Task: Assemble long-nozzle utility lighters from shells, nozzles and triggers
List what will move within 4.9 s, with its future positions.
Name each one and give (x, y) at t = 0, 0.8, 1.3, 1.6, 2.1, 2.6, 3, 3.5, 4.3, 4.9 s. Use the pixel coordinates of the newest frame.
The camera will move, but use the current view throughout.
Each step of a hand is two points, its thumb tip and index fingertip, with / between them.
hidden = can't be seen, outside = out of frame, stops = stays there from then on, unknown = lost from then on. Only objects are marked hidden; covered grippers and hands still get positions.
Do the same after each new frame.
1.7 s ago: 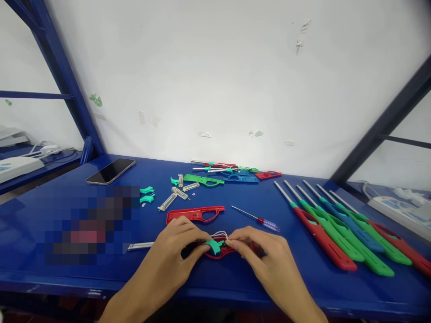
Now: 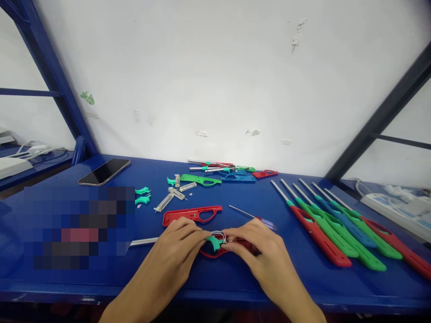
left hand: (203, 240)/(214, 239) (199, 235)/(212, 233) (200, 228)/(214, 219) (202, 229)/(216, 213) (203, 230)/(217, 218) (202, 230)/(215, 223) (210, 246)/(219, 239) (212, 256)/(224, 246) (189, 233)/(195, 241) (194, 232)/(191, 244)
right hand: (224, 241)/(220, 236) (225, 244)/(219, 238) (225, 245)/(218, 244) (226, 245)/(219, 244) (225, 243)/(219, 244) (227, 244)/(220, 243) (227, 242)/(225, 245) (234, 251)/(221, 246) (237, 252)/(223, 246) (238, 251)/(221, 247)

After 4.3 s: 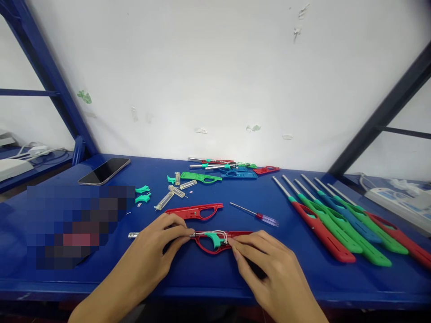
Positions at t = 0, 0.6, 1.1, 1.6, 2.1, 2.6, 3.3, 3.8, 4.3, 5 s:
left hand: (189, 231)/(195, 239) (194, 230)/(191, 242) (191, 234)/(189, 242) (192, 234)/(193, 241) (194, 237)/(201, 238) (189, 237)/(200, 227) (156, 222)/(150, 188) (143, 228)/(152, 224) (143, 228)/(152, 228) (146, 227)/(153, 224)
right hand: (238, 249)/(223, 243) (238, 249)/(222, 245) (237, 249)/(223, 248) (239, 248)/(227, 236) (246, 243)/(234, 231) (242, 243)/(229, 219) (240, 242)/(236, 211) (239, 225)/(235, 202) (190, 191)/(190, 187) (188, 195)/(186, 187)

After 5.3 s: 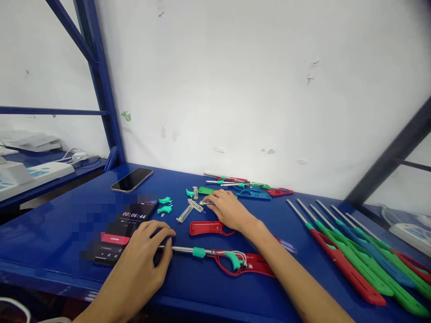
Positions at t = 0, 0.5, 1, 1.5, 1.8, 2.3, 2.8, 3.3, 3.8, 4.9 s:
clear plastic fuel tank: (206, 202) (222, 187) (219, 201) (226, 206) (225, 205) (225, 241) (222, 247) (208, 243) (206, 253) (191, 245)
tiny white valve piece: (210, 207) (210, 207) (210, 207) (214, 217) (213, 215) (191, 246) (193, 253) (186, 236) (189, 244) (183, 240)
left hand: (172, 238)/(175, 237) (172, 237)/(176, 237) (172, 238)/(176, 238) (172, 238)/(176, 238) (171, 238)/(176, 237) (191, 243)/(197, 236) (194, 252)/(195, 268) (184, 232)/(182, 248) (187, 235)/(184, 256) (185, 230)/(173, 257)
right hand: (206, 211)/(204, 202) (214, 201)/(214, 191) (209, 208)/(210, 201) (214, 217)/(214, 211) (211, 211)/(214, 210) (185, 246)/(195, 255) (189, 258)/(197, 270) (197, 255)/(189, 253) (188, 259)/(186, 272) (206, 242)/(182, 227)

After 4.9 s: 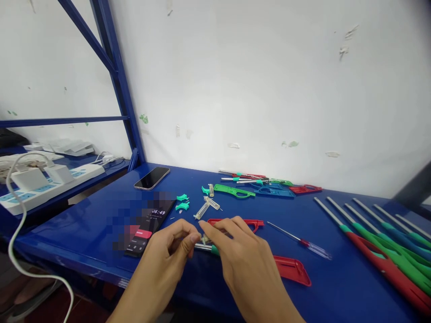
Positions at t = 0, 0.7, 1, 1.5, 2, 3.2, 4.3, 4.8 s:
red lighter shell with metal nozzle: (290, 270) (290, 270) (290, 270) (290, 270) (290, 270) (290, 270) (315, 277) (316, 275)
clear plastic fuel tank: (209, 242) (205, 246) (207, 245) (202, 250) (198, 250) (310, 256) (291, 273) (292, 271)
left hand: (203, 227)/(192, 253) (193, 242)/(195, 234) (192, 238)/(189, 241) (200, 233)/(190, 256) (195, 228)/(185, 252) (244, 240)/(248, 244) (270, 250)/(277, 259) (268, 249)/(274, 252)
right hand: (224, 240)/(199, 224) (217, 247)/(195, 233) (213, 246)/(196, 233) (206, 248)/(196, 250) (213, 247)/(191, 240) (300, 257)/(296, 252) (300, 285)/(299, 280) (300, 286)/(301, 279)

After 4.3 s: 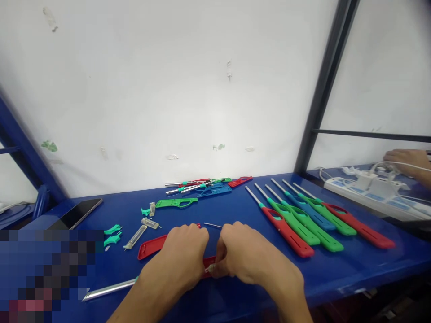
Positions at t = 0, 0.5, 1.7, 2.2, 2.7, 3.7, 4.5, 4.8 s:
red lighter shell with metal nozzle: (208, 266) (211, 264) (188, 268) (186, 269) (188, 272) (189, 273) (186, 276) (186, 277)
clear plastic fuel tank: (213, 267) (214, 265) (213, 267) (213, 266) (210, 248) (207, 248) (204, 249) (204, 249)
left hand: (196, 254)/(203, 259) (195, 253)/(202, 254) (184, 235)/(183, 246) (184, 244)/(191, 240) (187, 253)/(196, 255) (187, 254)/(195, 254) stops
right hand: (219, 275)/(219, 271) (218, 276)/(221, 269) (216, 272)/(220, 278) (218, 272)/(218, 275) (207, 252)/(207, 253) (205, 252)/(205, 254) (202, 253)/(202, 253) (203, 254)/(200, 255)

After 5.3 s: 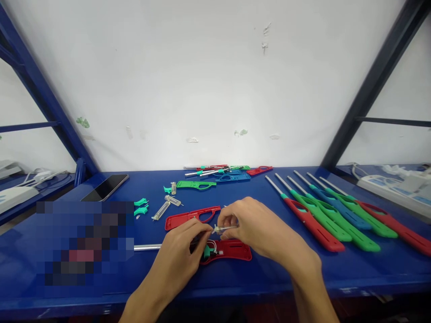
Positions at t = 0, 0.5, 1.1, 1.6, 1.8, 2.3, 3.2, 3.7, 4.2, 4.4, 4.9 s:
clear plastic fuel tank: (226, 229) (226, 231) (227, 230) (224, 230) (223, 227) (220, 228) (219, 227) (219, 226) (226, 230) (228, 237) (228, 242)
left hand: (208, 231)/(215, 235) (208, 235)/(216, 238) (209, 235)/(215, 239) (207, 233)/(214, 237) (206, 230)/(212, 232) (206, 231)/(212, 235) (202, 228)/(208, 235) (202, 225)/(209, 228) (203, 247)/(207, 238) stops
right hand: (225, 234)/(221, 235) (223, 235)/(222, 238) (225, 235)/(221, 238) (219, 235)/(218, 240) (217, 232)/(215, 233) (216, 233)/(211, 235) (214, 233)/(210, 233) (214, 232)/(211, 232) (218, 235)/(217, 237) (222, 239)/(217, 240) (224, 243)/(217, 243)

